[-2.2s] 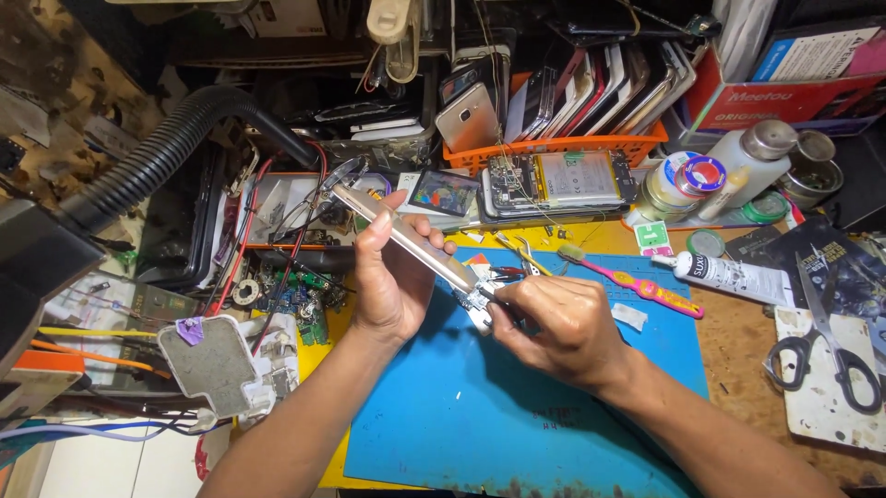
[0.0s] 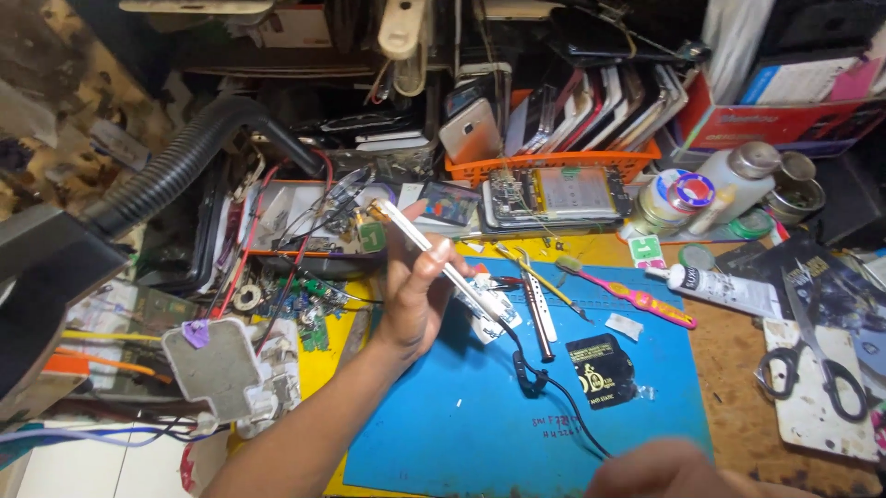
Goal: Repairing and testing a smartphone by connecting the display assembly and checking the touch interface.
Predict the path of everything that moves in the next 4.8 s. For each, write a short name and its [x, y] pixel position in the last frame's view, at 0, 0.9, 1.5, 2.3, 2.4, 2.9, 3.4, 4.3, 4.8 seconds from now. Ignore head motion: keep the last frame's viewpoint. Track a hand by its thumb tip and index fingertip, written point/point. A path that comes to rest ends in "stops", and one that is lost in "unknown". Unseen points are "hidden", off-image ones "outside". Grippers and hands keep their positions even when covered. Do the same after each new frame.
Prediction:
white and gold Oppo smartphone: [438, 260] [449, 262] stops
black charging cable: [550, 383] [562, 401] stops
left hand: [439, 250]/[420, 205] [448, 253]/[434, 211] [445, 249]/[438, 209] stops
right hand: outside/[549, 469] [496, 325]/[482, 301] [499, 326]/[485, 302] stops

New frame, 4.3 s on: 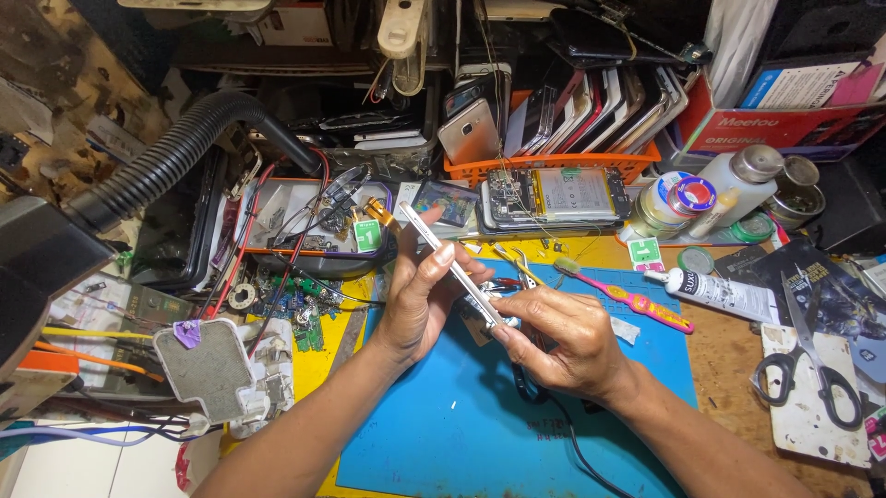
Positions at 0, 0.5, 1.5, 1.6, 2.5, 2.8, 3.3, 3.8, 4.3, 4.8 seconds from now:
white and gold Oppo smartphone: [451, 266] [451, 265] [452, 266] [452, 266] [452, 265] [453, 264] [464, 246] stops
black charging cable: [559, 404] [559, 403] [558, 404] [558, 404] [559, 405] [560, 404] [575, 394] stops
right hand: [499, 326]/[486, 306] [500, 328]/[487, 305] [499, 327]/[486, 307] [498, 328]/[487, 307] [496, 327]/[486, 306] [499, 324]/[486, 304] [523, 292]/[511, 273] stops

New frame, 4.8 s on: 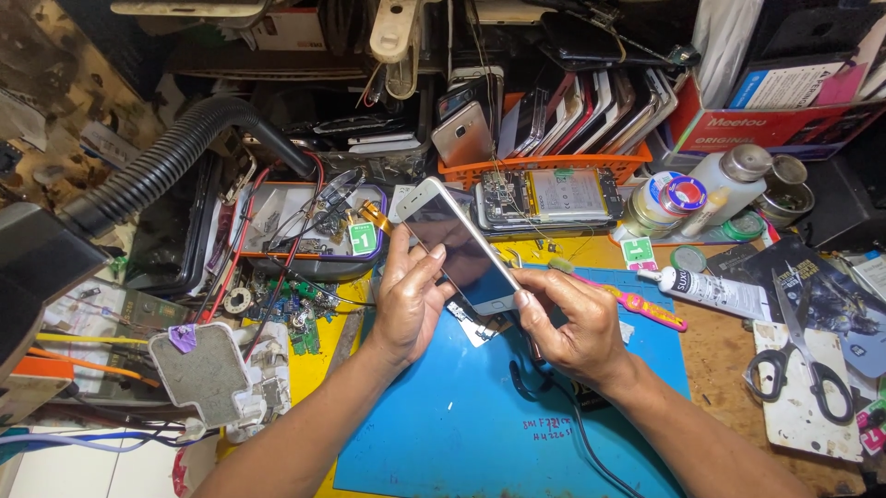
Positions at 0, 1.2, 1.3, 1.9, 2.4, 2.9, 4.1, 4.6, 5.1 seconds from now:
left hand: [441, 250]/[430, 212] [445, 254]/[440, 228] stops

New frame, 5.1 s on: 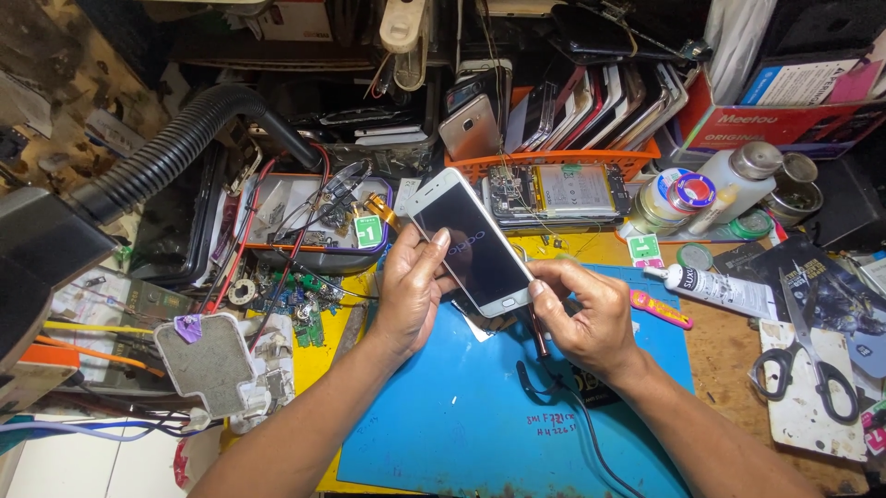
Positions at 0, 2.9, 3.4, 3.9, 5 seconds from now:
white and gold Oppo smartphone: [472, 243] [485, 252] [484, 252] [488, 281] [486, 292]
left hand: [441, 235]/[446, 216] [457, 239]/[458, 223] [459, 249]/[446, 216] [444, 232]/[449, 235] [448, 241]/[459, 242]

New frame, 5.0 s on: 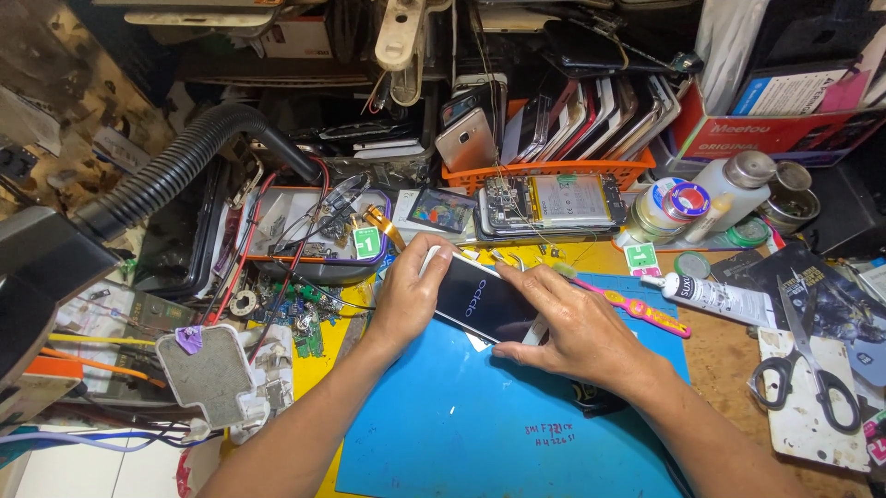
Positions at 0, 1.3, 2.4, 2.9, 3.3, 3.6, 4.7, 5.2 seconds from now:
right hand: [503, 349]/[498, 264] [503, 331]/[498, 272] stops

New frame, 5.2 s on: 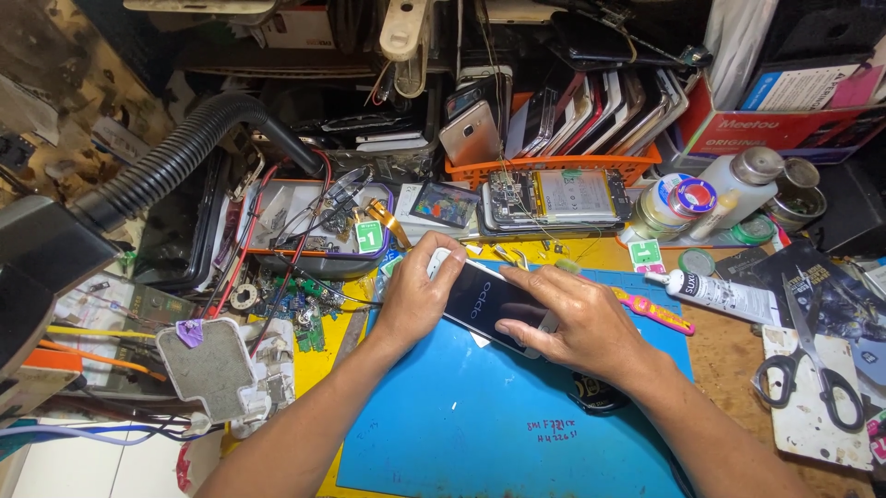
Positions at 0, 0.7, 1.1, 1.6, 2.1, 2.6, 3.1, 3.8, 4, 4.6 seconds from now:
left hand: [461, 253]/[465, 255] [462, 251]/[466, 255] [460, 252]/[464, 255] [459, 251]/[463, 253] [459, 251]/[463, 254] [452, 244]/[469, 254] stops
right hand: [505, 326]/[501, 272] [504, 325]/[500, 271] [505, 326]/[501, 271] [505, 324]/[501, 271] [506, 323]/[500, 272] [512, 298]/[515, 295] [529, 287]/[509, 283] [510, 332]/[505, 280] [503, 328]/[504, 280] [502, 323]/[502, 279]

